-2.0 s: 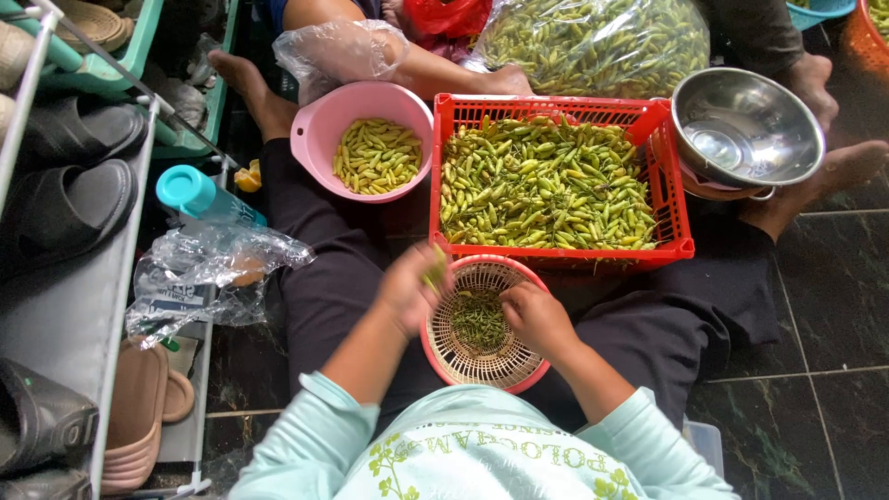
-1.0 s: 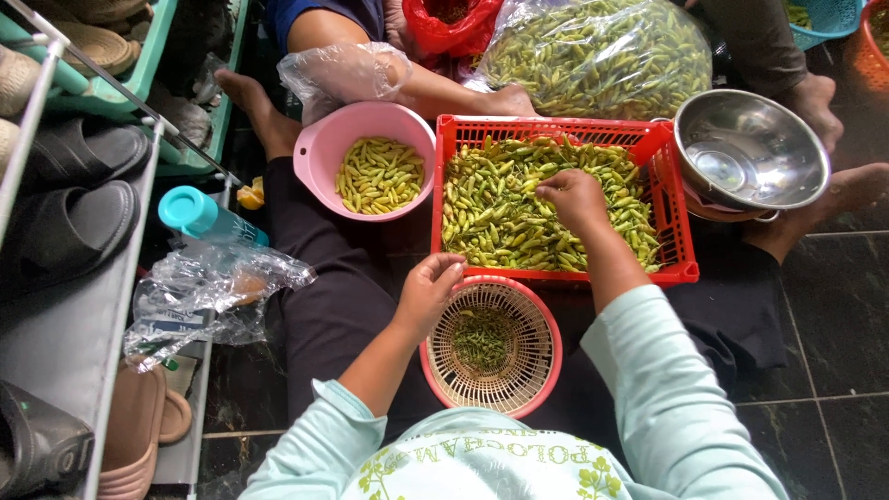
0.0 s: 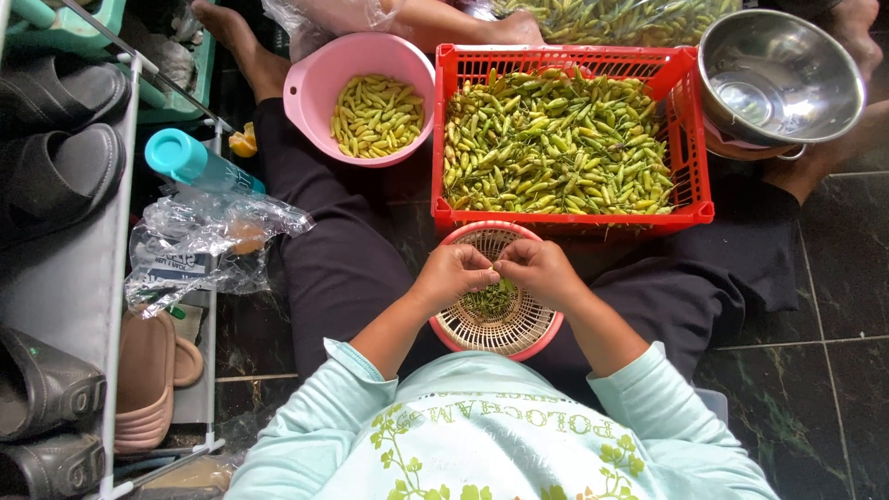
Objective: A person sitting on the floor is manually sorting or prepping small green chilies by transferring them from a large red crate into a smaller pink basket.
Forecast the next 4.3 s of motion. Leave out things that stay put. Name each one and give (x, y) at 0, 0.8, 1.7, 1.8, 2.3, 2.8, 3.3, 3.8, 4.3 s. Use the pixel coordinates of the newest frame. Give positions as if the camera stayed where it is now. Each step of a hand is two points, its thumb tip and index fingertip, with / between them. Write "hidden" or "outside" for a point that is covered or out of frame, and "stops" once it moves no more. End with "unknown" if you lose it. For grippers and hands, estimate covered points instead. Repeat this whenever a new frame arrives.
small green chili: (493, 269) (499, 292) (494, 273) (497, 281) (492, 276) (477, 286) (465, 289) (472, 275) hidden
left hand: (495, 279)/(487, 270) (496, 287)/(492, 279) (490, 275)/(488, 270) (489, 275)/(487, 270) (489, 278)/(487, 272) (477, 274)/(482, 265) (474, 259)/(471, 278) (479, 251)/(486, 249) (489, 264)/(489, 256)
right hand: (498, 269)/(500, 268) (500, 270)/(501, 271) (495, 270)/(497, 267) (504, 267)/(503, 268) (492, 289)/(494, 282) (511, 290)/(513, 283) (529, 162)/(548, 152) (544, 161)/(547, 159) (505, 261)/(503, 262)

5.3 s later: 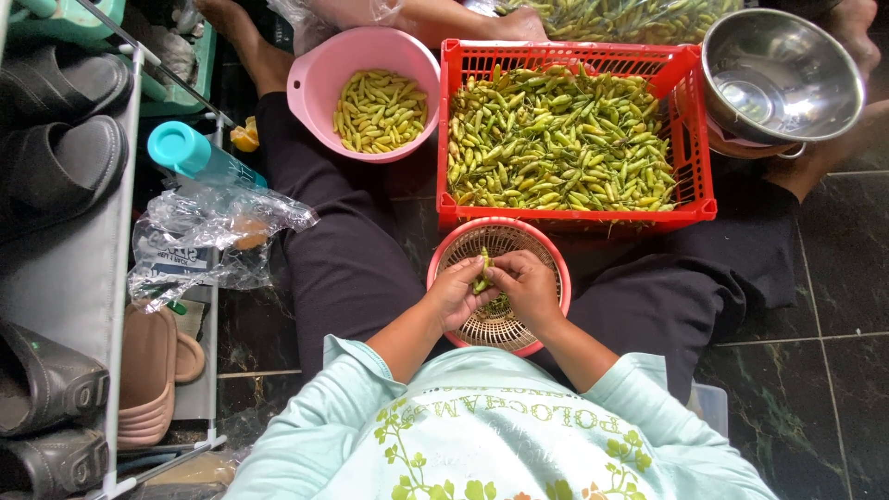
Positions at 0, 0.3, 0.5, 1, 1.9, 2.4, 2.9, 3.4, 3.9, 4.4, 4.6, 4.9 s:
few small green chilies: (483, 268) (480, 266) (479, 262) (484, 262) (484, 257) (487, 260) (490, 266) (489, 272) (443, 223) hidden hidden hidden
left hand: (481, 257)/(488, 261) (474, 254)/(480, 255) (472, 253)/(478, 253) (479, 257)/(479, 255) (488, 261)/(484, 254) (492, 266)/(487, 259) (496, 272)/(491, 266) (499, 277)/(493, 272) (448, 229)/(441, 218) (358, 97)/(349, 95) (430, 161)/(433, 158) (459, 207)/(458, 196)
right hand: (486, 271)/(492, 261) (504, 275)/(495, 263) (512, 266)/(510, 248) (491, 266)/(492, 258) (502, 265)/(500, 269) (498, 270)/(506, 271) (506, 271)/(508, 269) (504, 273)/(506, 268) (516, 271)/(512, 264) (538, 189)/(538, 178) (536, 167)/(537, 149) (544, 159)/(546, 157)

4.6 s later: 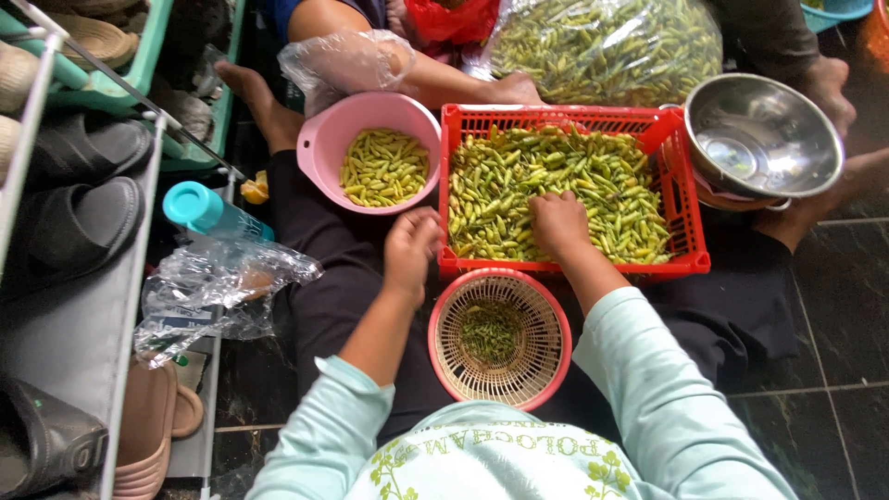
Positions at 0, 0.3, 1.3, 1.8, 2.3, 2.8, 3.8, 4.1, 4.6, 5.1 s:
few small green chilies: hidden hidden (496, 327) (496, 327) (503, 311) (473, 322) (492, 330) (480, 326) (472, 329) hidden
left hand: (430, 218)/(433, 215) (458, 260)/(457, 249) (488, 294)/(493, 292) (499, 314)/(496, 305) (497, 326)/(490, 308) (488, 324)/(483, 318) (488, 323)/(488, 319) (475, 316)/(478, 315) (471, 312)/(475, 306) (480, 309)/(479, 301)
right hand: (532, 220)/(532, 204) (538, 213)/(540, 211) (493, 316)/(492, 312) (495, 311)/(496, 312) (511, 294)/(511, 293) (495, 311)/(496, 297) (497, 330)/(494, 327) (503, 323)/(499, 327) (544, 235)/(552, 228) (488, 313)/(486, 308)

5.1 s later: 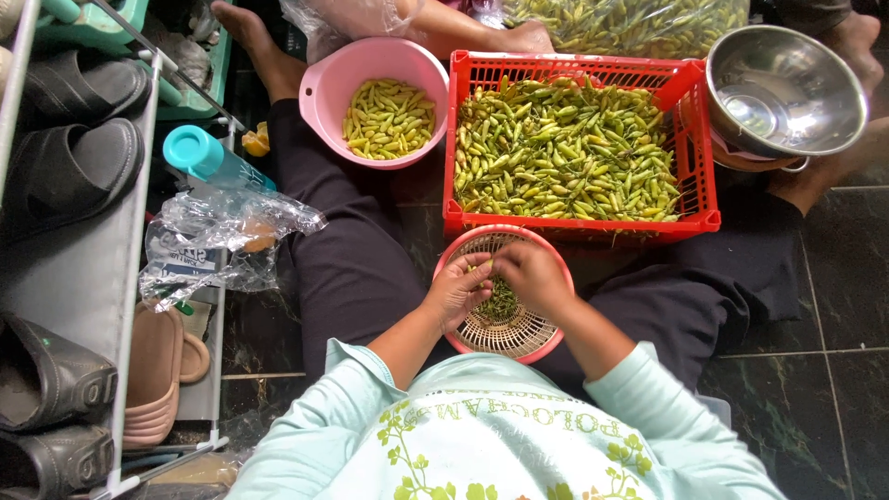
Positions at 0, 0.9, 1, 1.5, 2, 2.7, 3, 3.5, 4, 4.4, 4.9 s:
pale green chili: hidden hidden hidden hidden (527, 222) (500, 305) (498, 309) (492, 305) (507, 307) (498, 287) (483, 300)
left hand: (487, 264)/(486, 257) (380, 96)/(361, 78) (393, 122)/(380, 99) (520, 301)/(528, 297) (423, 227)/(421, 214) (420, 227)/(404, 208) (411, 230)/(407, 217) (401, 144)/(343, 113) (505, 322)/(506, 312) (495, 295)/(506, 281) (496, 281)/(499, 285)
right hand: (495, 268)/(494, 263) (508, 276)/(509, 273) (526, 246)/(528, 245) (534, 179)/(539, 174) (538, 232)/(538, 221) (514, 311)/(514, 305) (511, 314)/(513, 308) (508, 308)/(510, 306) (511, 301)/(513, 304) (523, 276)/(530, 281) (567, 197)/(577, 193)

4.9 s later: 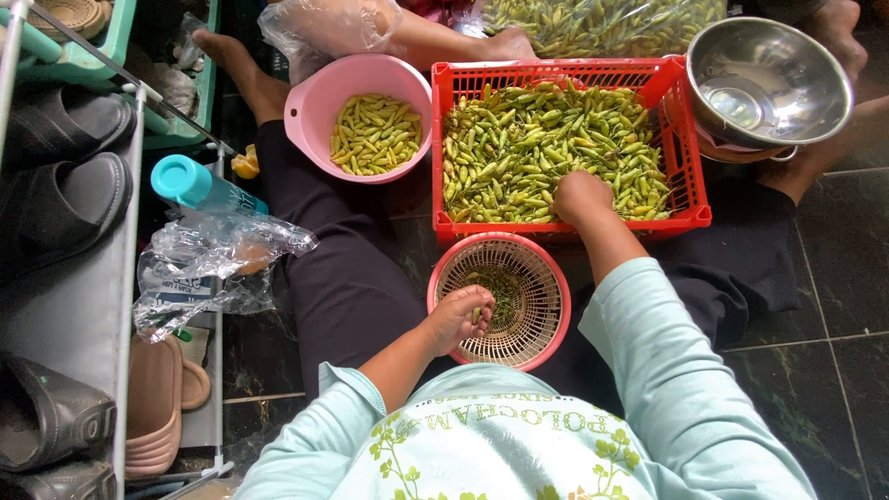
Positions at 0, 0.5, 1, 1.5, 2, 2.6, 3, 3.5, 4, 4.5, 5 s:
small yellow-green chili: hidden (495, 289) (485, 308) (475, 325) (479, 326) hidden hidden hidden hidden hidden hidden
pale green chili: hidden hidden hidden hidden hidden (494, 274) (485, 274) (481, 296) (486, 289) (486, 302) hidden
small green chili: hidden hidden hidden hidden hidden hidden hidden hidden (529, 212) (519, 238) (509, 264)
left hand: (487, 294)/(492, 298) (492, 284)/(492, 278) (479, 299)/(483, 290) (485, 305)/(491, 299) (492, 308)/(496, 299) (486, 271)/(484, 265) (481, 272)/(482, 261) (478, 286)/(485, 273) (478, 268)/(494, 266) (488, 280)/(502, 273) (493, 284)/(497, 288)
right hand: (554, 207)/(564, 202) (505, 305)/(504, 301) (532, 249)/(531, 249) (549, 210)/(549, 215) (523, 211)/(538, 221) (504, 284)/(503, 279) (517, 286)/(518, 290) (522, 191)/(535, 183) (529, 199)/(529, 197) (494, 288)/(493, 282) (499, 287)/(501, 283)

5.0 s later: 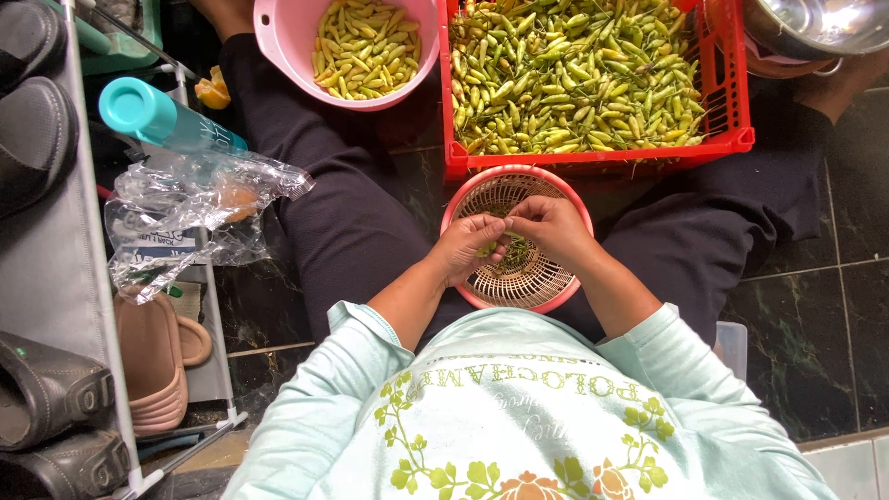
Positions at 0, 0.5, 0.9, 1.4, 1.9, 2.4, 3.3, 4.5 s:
small green chili: (519, 200) (508, 228) (483, 220) (504, 232) (495, 230) hidden hidden hidden
left hand: (501, 222)/(505, 226) (508, 227)/(510, 238) (477, 201)/(488, 206) (494, 216)/(501, 217) (511, 236)/(510, 229) (370, 29)/(368, 30) (522, 225)/(526, 219) (490, 202)/(520, 202)
right hand: (508, 225)/(510, 221) (519, 216)/(520, 226) (504, 241)/(503, 239) (515, 235)/(517, 233) (527, 227)/(526, 229) (521, 226)/(515, 228) (548, 90)/(546, 66) (528, 236)/(514, 222)

